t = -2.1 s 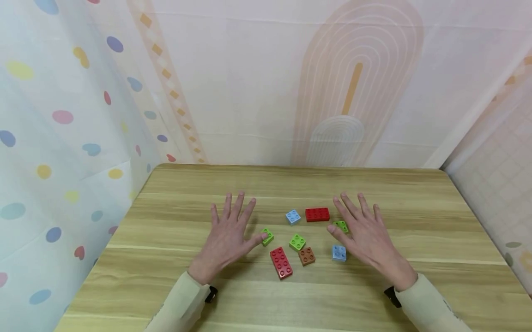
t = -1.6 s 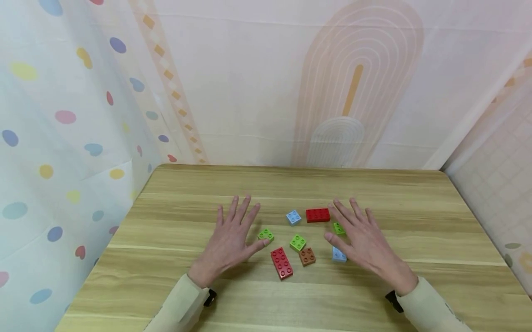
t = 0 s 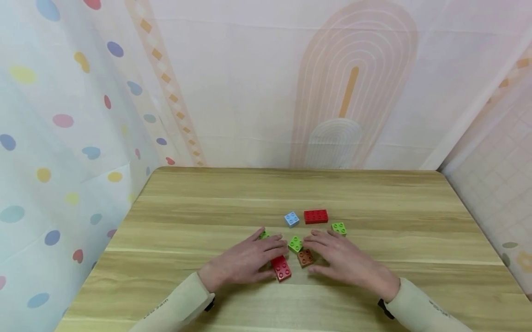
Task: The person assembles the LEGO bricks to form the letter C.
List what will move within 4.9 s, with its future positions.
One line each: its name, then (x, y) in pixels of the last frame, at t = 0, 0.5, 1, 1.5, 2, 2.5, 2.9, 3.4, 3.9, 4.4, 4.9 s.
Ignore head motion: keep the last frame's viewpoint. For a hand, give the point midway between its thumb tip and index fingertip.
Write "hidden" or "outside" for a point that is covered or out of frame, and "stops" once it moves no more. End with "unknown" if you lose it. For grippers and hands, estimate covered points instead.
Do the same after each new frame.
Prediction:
long red LEGO brick: (281, 267) (283, 270) (289, 268) (293, 267) stops
left hand: (271, 261) (269, 263) (274, 265) (278, 269) (278, 270) (279, 270) (263, 252) (255, 238) stops
right hand: (292, 255) (291, 259) (300, 254) (295, 261) stops

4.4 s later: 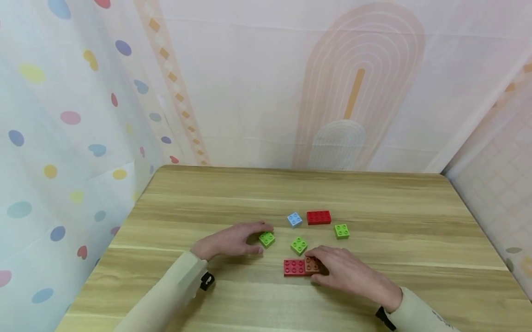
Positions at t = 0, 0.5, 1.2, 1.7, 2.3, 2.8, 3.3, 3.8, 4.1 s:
green square LEGO brick: (267, 239) (268, 237) (273, 244) (277, 251) (283, 262) stops
left hand: (257, 239) (258, 237) (264, 243) (269, 250) (275, 261) stops
right hand: (296, 266) (296, 265) (296, 265) (296, 265) (296, 265) (296, 265) (295, 266) (303, 252) (313, 239)

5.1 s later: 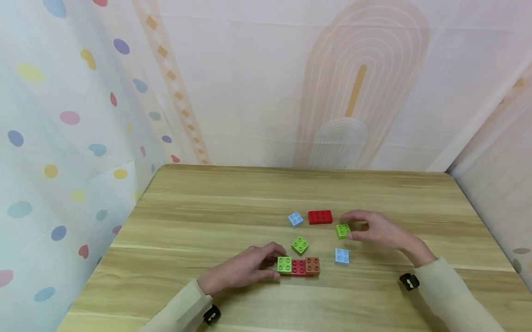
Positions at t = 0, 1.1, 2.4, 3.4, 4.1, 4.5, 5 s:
green square LEGO brick: (343, 231) (346, 229) (334, 234) (313, 240) (296, 250) (291, 255) (287, 259)
right hand: (330, 226) (332, 228) (319, 233) (298, 240) (281, 250) (276, 256) (274, 260)

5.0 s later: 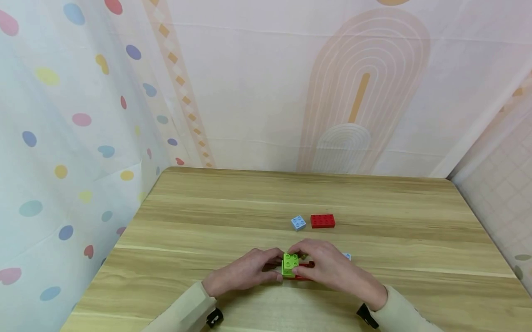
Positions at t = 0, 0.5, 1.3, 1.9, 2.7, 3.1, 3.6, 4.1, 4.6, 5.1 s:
right hand: (278, 262) (277, 263) (275, 267) (276, 265) (305, 245) (321, 240) (328, 243) (329, 253) (329, 256) (331, 249)

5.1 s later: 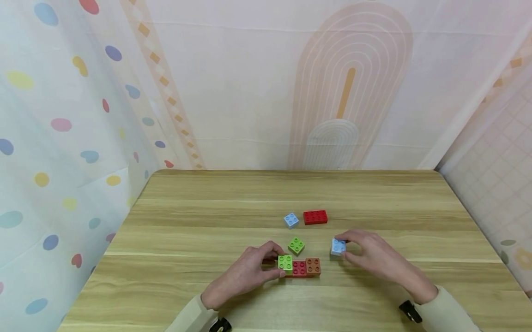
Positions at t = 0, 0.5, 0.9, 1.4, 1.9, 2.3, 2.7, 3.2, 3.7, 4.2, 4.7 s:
light blue square LEGO brick: (338, 246) (338, 241) (335, 237) (327, 237) (319, 240) (313, 241) (306, 243) (298, 246) (293, 248) (289, 253) (287, 256)
right hand: (325, 245) (324, 239) (322, 237) (314, 236) (308, 240) (301, 242) (294, 243) (287, 244) (281, 248) (277, 254) (275, 255)

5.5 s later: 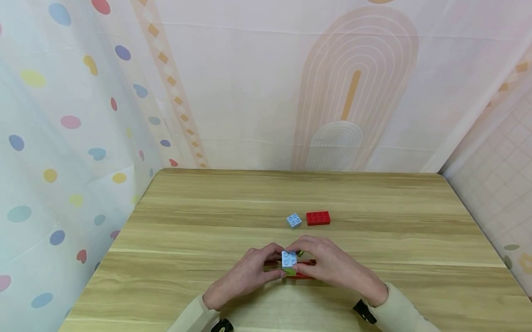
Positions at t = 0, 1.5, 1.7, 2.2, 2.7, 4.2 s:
long red LEGO brick: (303, 275) (304, 266) (304, 265) (304, 264) (303, 272) (302, 270)
right hand: (275, 260) (277, 262) (277, 263) (276, 262) (282, 252) (285, 222)

